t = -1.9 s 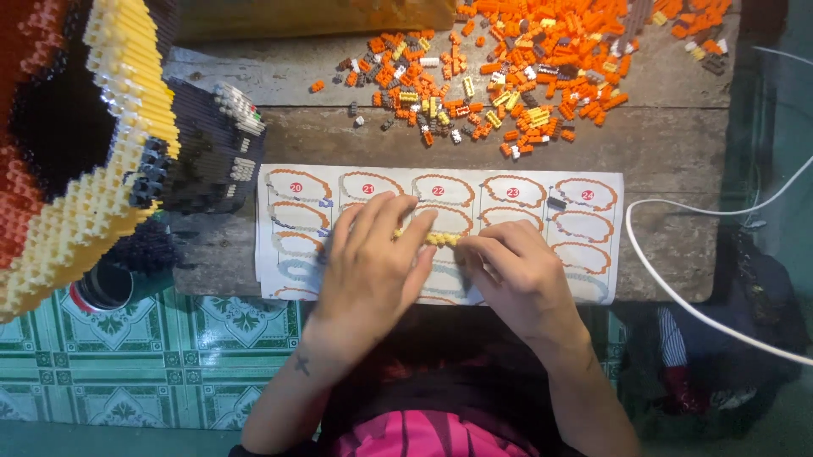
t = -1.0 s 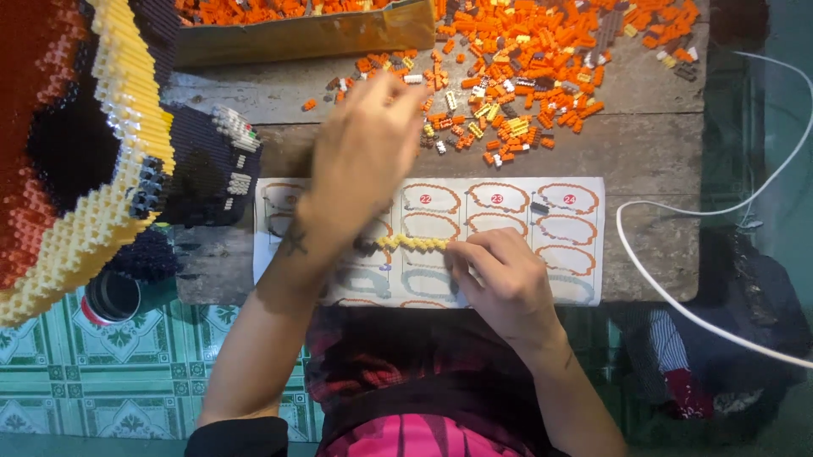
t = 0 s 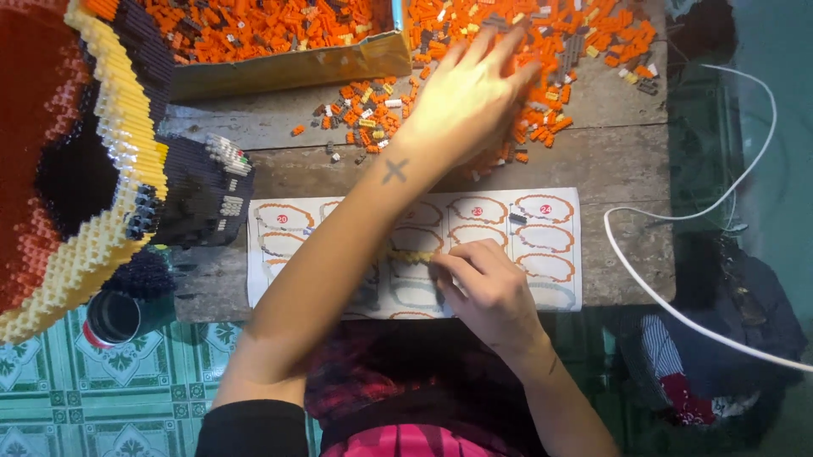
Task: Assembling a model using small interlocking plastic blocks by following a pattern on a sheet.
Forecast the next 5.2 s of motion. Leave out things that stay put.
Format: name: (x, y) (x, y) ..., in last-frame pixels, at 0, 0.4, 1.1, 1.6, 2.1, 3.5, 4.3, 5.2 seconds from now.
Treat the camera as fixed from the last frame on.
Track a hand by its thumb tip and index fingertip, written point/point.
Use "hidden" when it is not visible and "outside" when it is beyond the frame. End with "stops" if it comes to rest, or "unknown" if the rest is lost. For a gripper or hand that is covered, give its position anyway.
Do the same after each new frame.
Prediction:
left hand: (518, 97)/(529, 62) (479, 154)/(487, 103) (492, 158)/(487, 82) (436, 165)/(436, 102) (431, 174)/(428, 102) (431, 165)/(410, 86) (430, 163)/(417, 90) (412, 150)/(416, 96)
right hand: (440, 272)/(435, 261) (439, 272)/(433, 263) (440, 269)/(435, 261) (436, 271)/(432, 263) (470, 127)/(470, 82) (466, 49)/(454, 28) (464, 40)/outside (520, 34)/(495, 35)

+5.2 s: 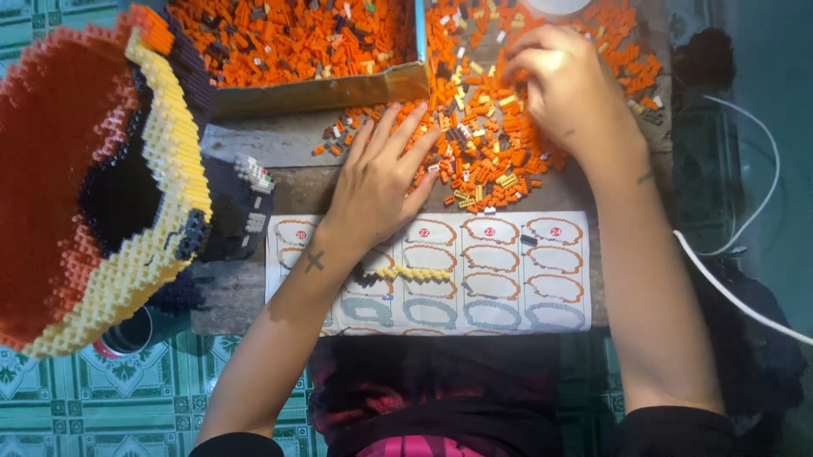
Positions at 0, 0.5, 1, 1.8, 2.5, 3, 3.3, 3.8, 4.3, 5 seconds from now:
left hand: (431, 174)/(437, 126) (422, 160)/(428, 144) (377, 135)/(367, 76) (382, 182)/(367, 118) (380, 163)/(362, 116) (385, 175)/(365, 116) (379, 165)/(363, 112) (377, 161)/(359, 108) (376, 159)/(363, 114) (381, 165)/(367, 114)
right hand: (532, 74)/(510, 75) (493, 101)/(478, 83) (463, 43)/(444, 30) (423, 72)/(409, 50) (318, 107)/(255, 91) (289, 5)/outside (268, 111)/(230, 85) (286, 57)/(261, 41) (235, 62)/(244, 67) (238, 44)/(231, 30)

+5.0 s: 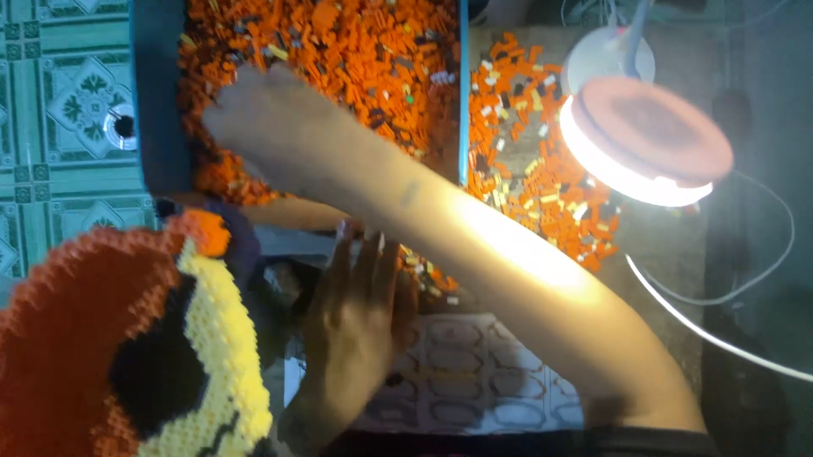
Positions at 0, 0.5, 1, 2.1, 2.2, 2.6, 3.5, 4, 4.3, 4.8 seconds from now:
yellow and black block strip: (438, 374) (438, 374) (438, 374) (459, 370) (458, 370) (454, 373) (433, 364) stops
left hand: (404, 282)/(391, 235) (420, 285)/(392, 215) (434, 396)/(432, 360) (453, 384)/(456, 376) (452, 385)/(455, 377) (442, 380)/(453, 373) (470, 394)/(469, 393) (469, 392)/(468, 392) (469, 390)/(468, 390) (467, 397)/(468, 389)
right hand: (251, 148)/(244, 136) (485, 352)/(480, 344) (499, 399)/(497, 383) (505, 377)/(499, 385) (506, 376)/(498, 383) (507, 383)/(501, 385) (479, 405)/(479, 404) (476, 402)/(474, 402) (478, 404)/(478, 406) (508, 315)/(507, 310)

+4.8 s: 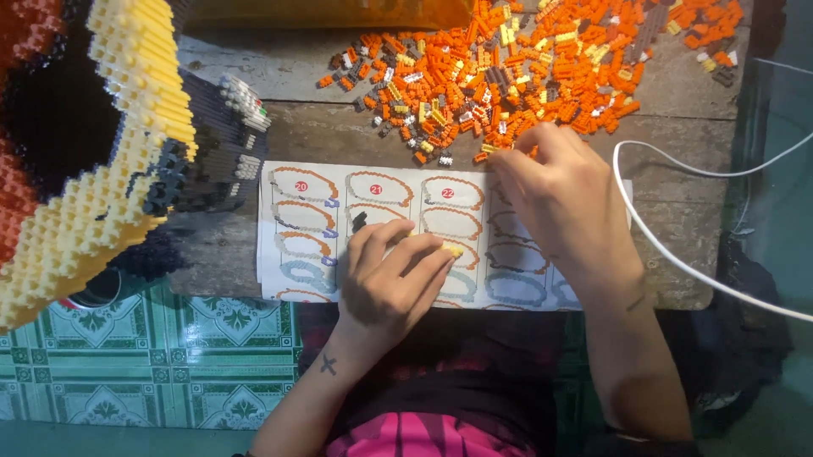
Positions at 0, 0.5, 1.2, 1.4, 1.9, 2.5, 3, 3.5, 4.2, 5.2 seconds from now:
right hand: (499, 168)/(498, 160) (506, 166)/(504, 156) (505, 280)/(489, 251) (491, 280)/(475, 252) (475, 262)/(470, 264) (473, 261)/(467, 261) (475, 263)/(465, 259) (473, 259)/(463, 256) (470, 260)/(465, 256) (475, 257)/(469, 256)

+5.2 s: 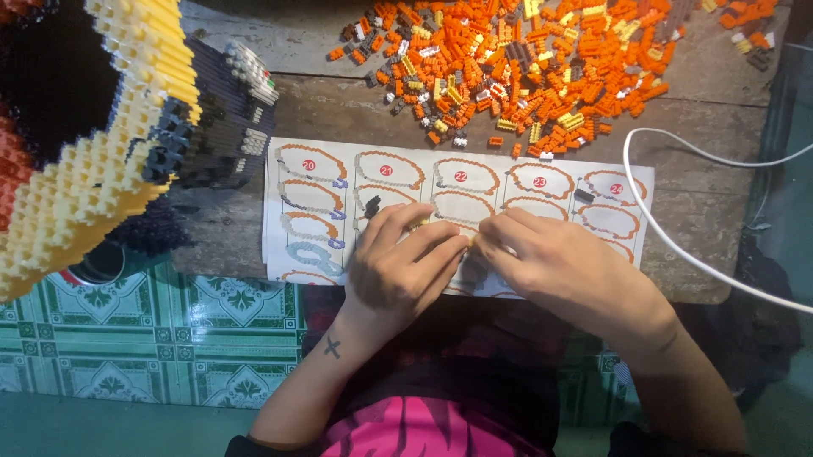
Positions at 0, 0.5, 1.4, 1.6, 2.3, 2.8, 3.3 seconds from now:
yellow and black block strip: (426, 225) (426, 225) (424, 225) (424, 226) (474, 257) (474, 257) (478, 274)
small yellow block: (474, 236) (472, 238) (472, 237) (470, 239) (490, 256) (487, 252) (491, 274)
left hand: (462, 243)/(464, 239) (460, 244)/(463, 239) (461, 243)/(462, 238) (463, 241)/(463, 234) (465, 278)/(470, 253) (464, 275)/(473, 253) (468, 287)/(476, 268)
right hand: (491, 242)/(484, 241) (485, 243)/(475, 241) (489, 237)/(486, 243) (486, 243)/(474, 242) (494, 271)/(491, 244) (491, 268)/(488, 239) (487, 289)/(490, 265)

